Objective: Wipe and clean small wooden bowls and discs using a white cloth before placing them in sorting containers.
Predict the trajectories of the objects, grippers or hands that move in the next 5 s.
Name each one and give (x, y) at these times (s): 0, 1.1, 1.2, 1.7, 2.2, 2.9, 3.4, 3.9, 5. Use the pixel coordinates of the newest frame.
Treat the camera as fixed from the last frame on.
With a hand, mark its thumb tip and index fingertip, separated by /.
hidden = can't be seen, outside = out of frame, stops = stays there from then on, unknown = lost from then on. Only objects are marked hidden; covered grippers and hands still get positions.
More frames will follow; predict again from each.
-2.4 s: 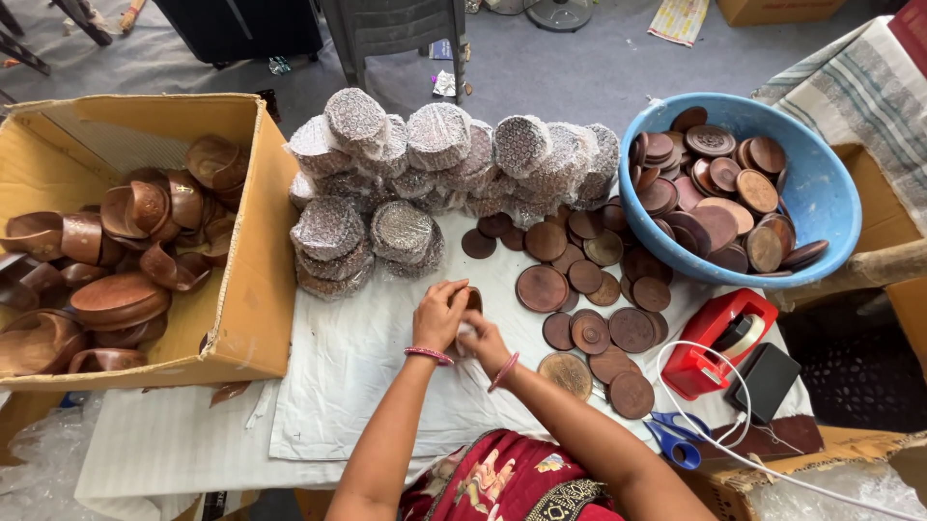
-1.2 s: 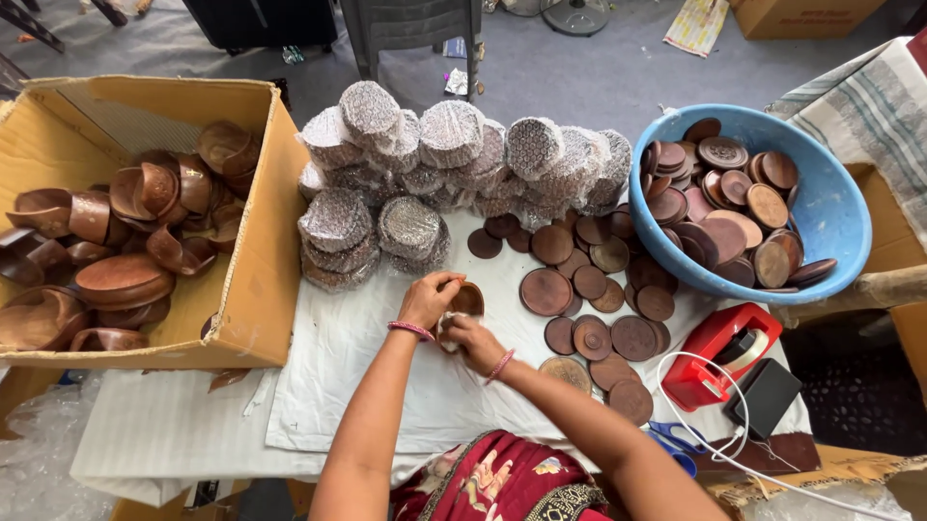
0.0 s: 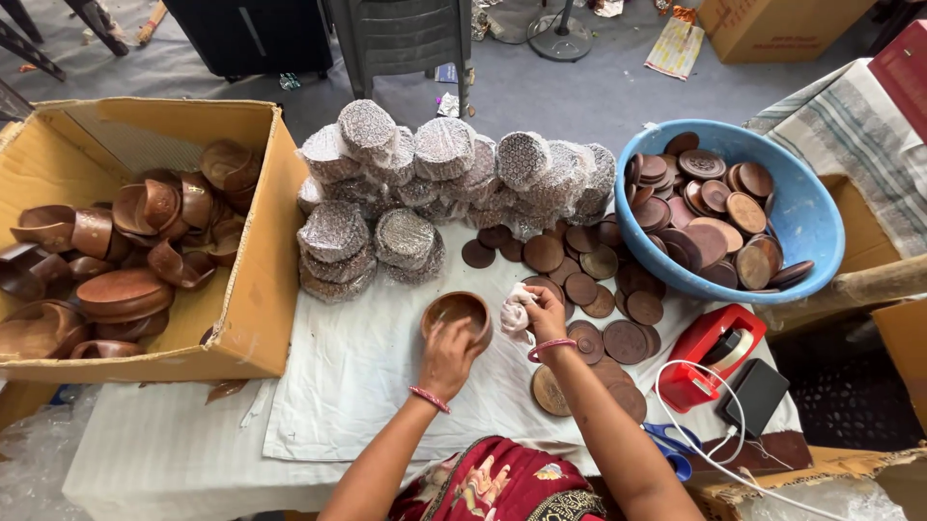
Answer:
small wooden bowl: (456, 321) (476, 318) (479, 321) (477, 323) (475, 312) (489, 308) (482, 293) (485, 305) (454, 297)
white wiping cloth: (516, 311) (475, 326) (487, 325) (502, 303) (484, 291) (512, 321) (507, 329) (520, 294) (469, 307)
left hand: (479, 346)/(471, 339) (442, 308)/(455, 307) (453, 308)/(463, 306) (450, 307)/(460, 306) (464, 316)/(475, 303) (456, 303)/(465, 311) (493, 329)/(488, 316) (437, 290)/(450, 286) (466, 308)/(431, 272)
right hand: (521, 300)/(521, 288) (472, 354)/(472, 322) (484, 330)/(492, 321) (497, 299)/(508, 284) (486, 281)/(486, 276) (515, 296)/(488, 290) (502, 301)/(484, 300) (522, 270)/(513, 270) (458, 327)/(465, 320)

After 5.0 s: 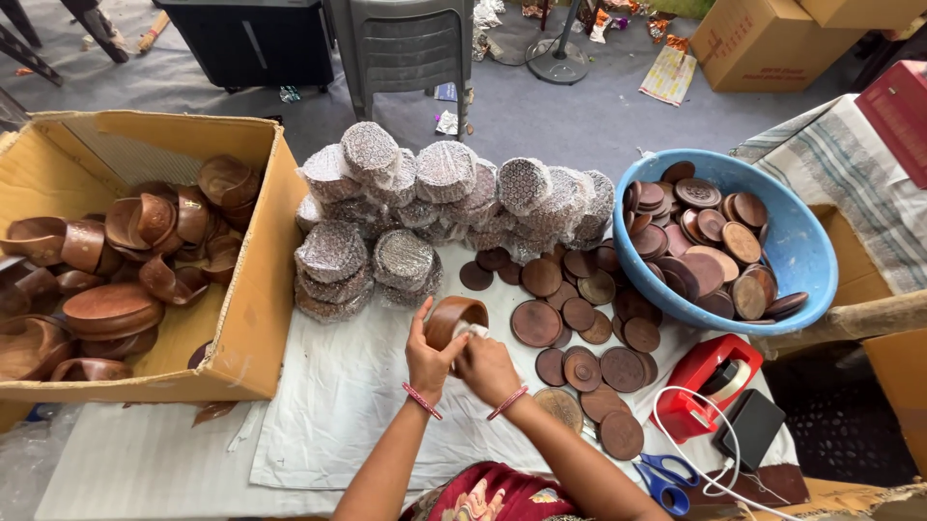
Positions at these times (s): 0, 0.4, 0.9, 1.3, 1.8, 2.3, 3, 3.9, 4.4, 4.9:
small wooden bowl: (455, 324) (453, 338) (453, 339) (464, 345) (464, 343) (461, 349) (475, 352) (482, 351) (475, 332) (479, 334)
white wiping cloth: (469, 333) (453, 353) (465, 391) (474, 337) (476, 332) (475, 336) (478, 336) (501, 357) (473, 359) (484, 354)
left hand: (467, 335)/(433, 298) (450, 326)/(439, 303) (458, 340)/(435, 312) (472, 357)/(441, 307) (466, 357)/(459, 318) (468, 367)/(457, 323) (473, 356)/(469, 318) (481, 355)/(472, 318) (462, 311)/(458, 299) (474, 307)/(471, 303)
right hand: (458, 353)/(465, 345) (464, 382)/(453, 376) (462, 371)/(454, 365) (481, 346)/(477, 323) (478, 346)/(483, 311) (486, 349)/(478, 322) (489, 331)/(481, 311) (489, 351)/(497, 346) (474, 368)/(462, 352) (478, 363)/(483, 352)

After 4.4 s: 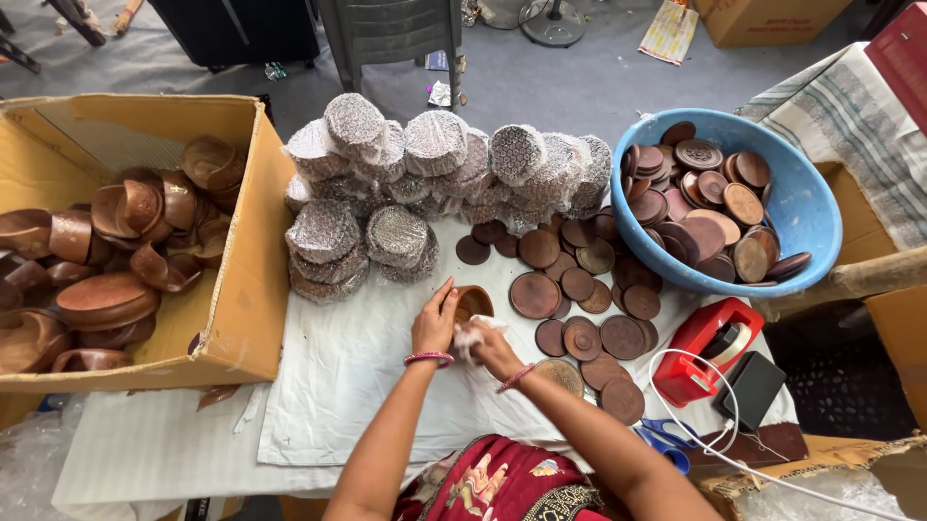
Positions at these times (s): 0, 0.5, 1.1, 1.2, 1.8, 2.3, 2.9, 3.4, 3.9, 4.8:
small wooden bowl: (469, 311) (474, 312) (469, 314) (457, 333) (473, 318) (473, 324) (483, 331) (483, 328) (478, 335) (469, 339)
white wiping cloth: (469, 337) (480, 332) (458, 350) (480, 306) (475, 334) (473, 342) (471, 352) (467, 361) (472, 348) (489, 313)
left hand: (455, 291)/(451, 279) (467, 286)/(465, 282) (466, 293)/(472, 287) (463, 295)/(470, 290) (467, 298)/(471, 293) (466, 300)/(469, 297) (480, 302)/(483, 301) (476, 302)/(479, 302) (480, 306)/(475, 309) (477, 306)/(476, 296)
right hand: (471, 346)/(459, 331) (474, 341)/(480, 331) (462, 357)/(452, 346) (470, 347)/(462, 338) (457, 349)/(451, 331) (457, 358)/(453, 343) (475, 377)/(461, 362) (460, 363)/(460, 355) (465, 377)/(447, 350) (477, 341)/(466, 312)

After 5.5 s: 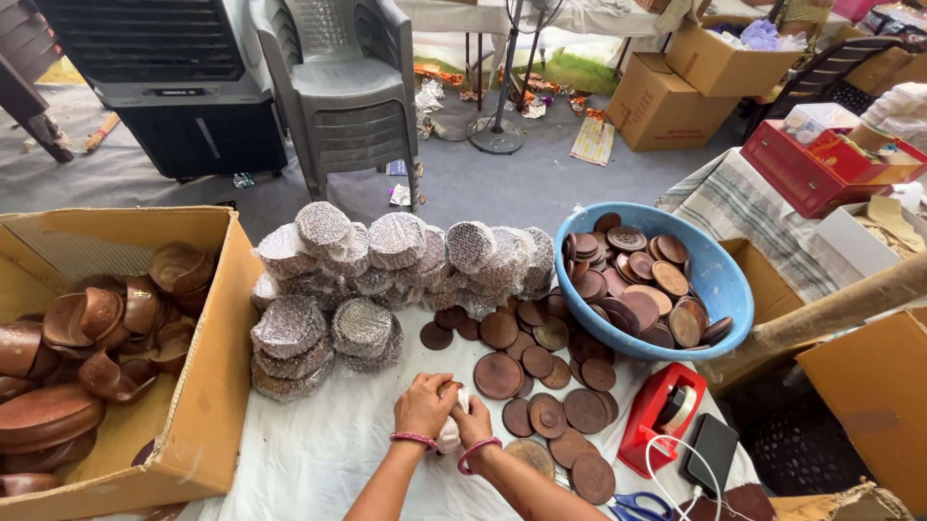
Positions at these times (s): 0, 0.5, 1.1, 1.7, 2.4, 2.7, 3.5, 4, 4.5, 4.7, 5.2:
small wooden bowl: (446, 415) (449, 403) (444, 414) (446, 409) (440, 436) (445, 426) (440, 412) (424, 425) (450, 425) (456, 418) (411, 416)
white wiping cloth: (453, 420) (457, 413) (446, 422) (446, 424) (447, 424) (452, 415) (436, 431) (500, 423) (464, 397) (467, 373) (473, 417)
left hand: (455, 385)/(450, 377) (446, 381)/(446, 375) (454, 384)/(452, 378) (447, 386)/(444, 380) (449, 398)/(448, 391) (451, 393)/(449, 387) (437, 399)/(436, 382) (436, 453)/(425, 428) (423, 400)/(457, 389) (498, 433)/(468, 429) (442, 454)/(430, 443)
right hand: (449, 402)/(451, 397) (438, 468)/(434, 440) (435, 442)/(433, 422) (437, 442)/(423, 429) (445, 438)/(436, 429) (443, 439)/(434, 418) (440, 451)/(433, 422) (502, 399)/(494, 415) (447, 433)/(440, 409) (482, 370)/(473, 366) (492, 395)/(480, 396)

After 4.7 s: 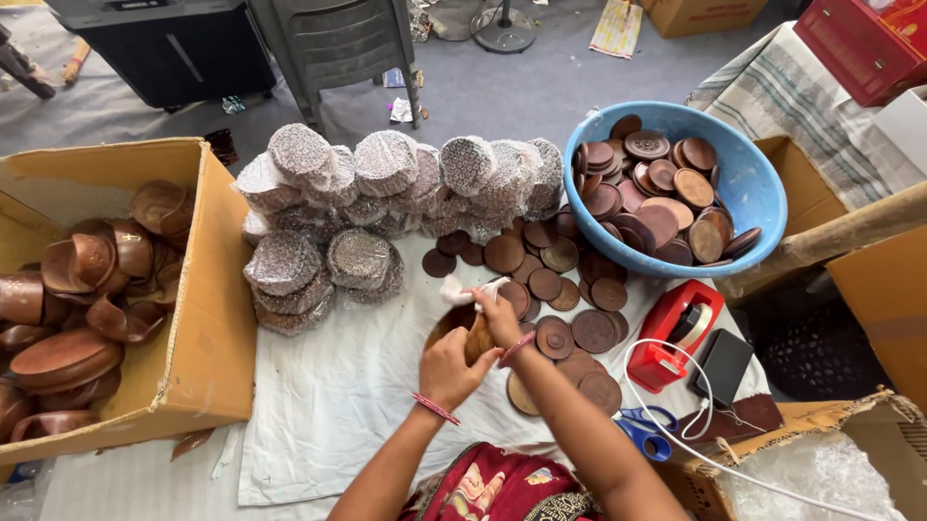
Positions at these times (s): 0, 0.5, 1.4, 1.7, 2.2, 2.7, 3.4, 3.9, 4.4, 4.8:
small wooden bowl: (458, 336) (414, 335) (387, 338) stops
white wiping cloth: (466, 292) (477, 334) (482, 307) (450, 331) (467, 359) (469, 329) (449, 348) (486, 324) (491, 328) (460, 311)
reddish-brown wooden disc: (510, 300) (510, 300) (460, 336) (461, 337) (457, 337) (455, 340) (458, 334) (479, 335) (470, 338) (446, 334)
left hand: (497, 349)/(467, 346) (444, 370)/(432, 360) (409, 321)/(461, 313) (413, 329)/(458, 329) (425, 323)/(463, 320) (424, 326)/(458, 319) (438, 325)/(462, 323) (441, 316)/(463, 311) (450, 311)/(442, 299) (418, 308)/(453, 291)
right hand: (481, 290)/(473, 286) (495, 312)/(483, 314) (476, 305)/(486, 292) (458, 373)/(446, 334) (473, 348)/(473, 329) (468, 335)/(469, 314) (463, 364)/(450, 348) (486, 307)/(489, 313) (482, 315)/(472, 319) (457, 338)/(454, 312)

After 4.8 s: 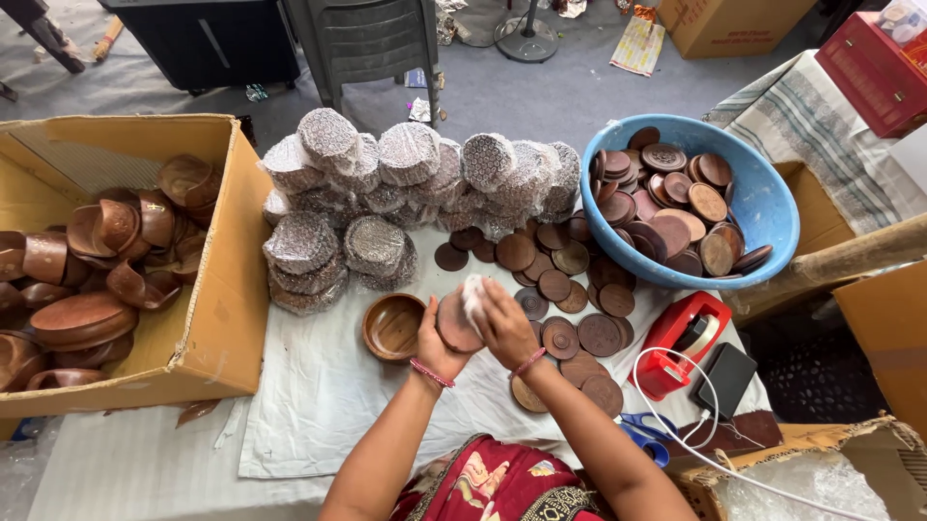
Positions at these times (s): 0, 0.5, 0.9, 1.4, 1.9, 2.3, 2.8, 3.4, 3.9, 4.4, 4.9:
white wiping cloth: (474, 301) (445, 330) (448, 342) (467, 334) (454, 328) (457, 330) (575, 349) (515, 347) (475, 320) (496, 286) (472, 290)
reddish-brown wooden disc: (459, 321) (456, 310) (449, 308) (438, 313) (467, 301) (453, 297) (403, 325) stops
light tan wooden disc: (533, 389) (533, 389) (533, 389) (533, 389) (533, 389) (533, 389) (533, 389) (511, 350) (491, 314) (467, 318) (464, 319)
left hand: (432, 296)/(467, 283) (425, 291)/(459, 278) (418, 289)/(447, 274) (413, 294)/(434, 277) (431, 296)/(466, 305) (434, 290)/(449, 293) (402, 316)/(398, 297) (481, 351)/(476, 343) (453, 301)/(490, 304) (454, 310)/(469, 298) (427, 297)/(466, 285)
right hand: (468, 327)/(467, 302) (455, 346)/(452, 321) (463, 355)/(453, 340) (479, 340)/(466, 332) (458, 359)/(458, 326) (464, 353)/(459, 334) (591, 365)/(584, 356) (530, 377)/(521, 350) (471, 347)/(465, 324) (489, 300)/(496, 287) (476, 315)/(477, 288)

